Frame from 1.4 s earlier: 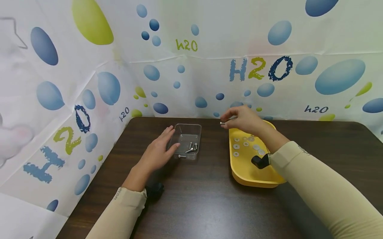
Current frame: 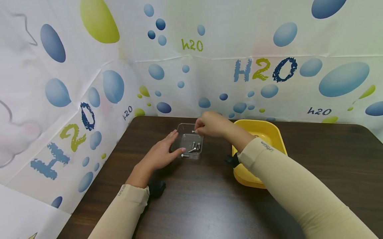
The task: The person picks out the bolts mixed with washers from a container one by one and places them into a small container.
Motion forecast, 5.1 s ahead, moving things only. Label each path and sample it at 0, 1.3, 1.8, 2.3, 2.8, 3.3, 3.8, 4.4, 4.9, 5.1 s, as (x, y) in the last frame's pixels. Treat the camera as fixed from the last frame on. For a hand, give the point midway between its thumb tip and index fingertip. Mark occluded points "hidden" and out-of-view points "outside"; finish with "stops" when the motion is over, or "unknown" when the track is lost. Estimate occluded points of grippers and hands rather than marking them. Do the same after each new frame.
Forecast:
small silver bolt: (194, 131) hidden (188, 148) stops
small silver bolt: hidden (270, 148) (270, 148) (270, 148) (270, 148) hidden hidden hidden (249, 140) (248, 137)
right hand: (191, 133) (180, 146) (196, 128) (243, 131) (258, 141) (262, 148) unknown

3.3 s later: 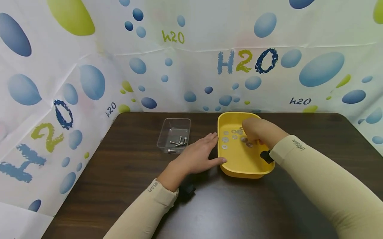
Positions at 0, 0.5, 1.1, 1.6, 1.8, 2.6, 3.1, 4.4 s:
small silver bolt: hidden hidden hidden (234, 133) (233, 130) (231, 125) (222, 118) hidden

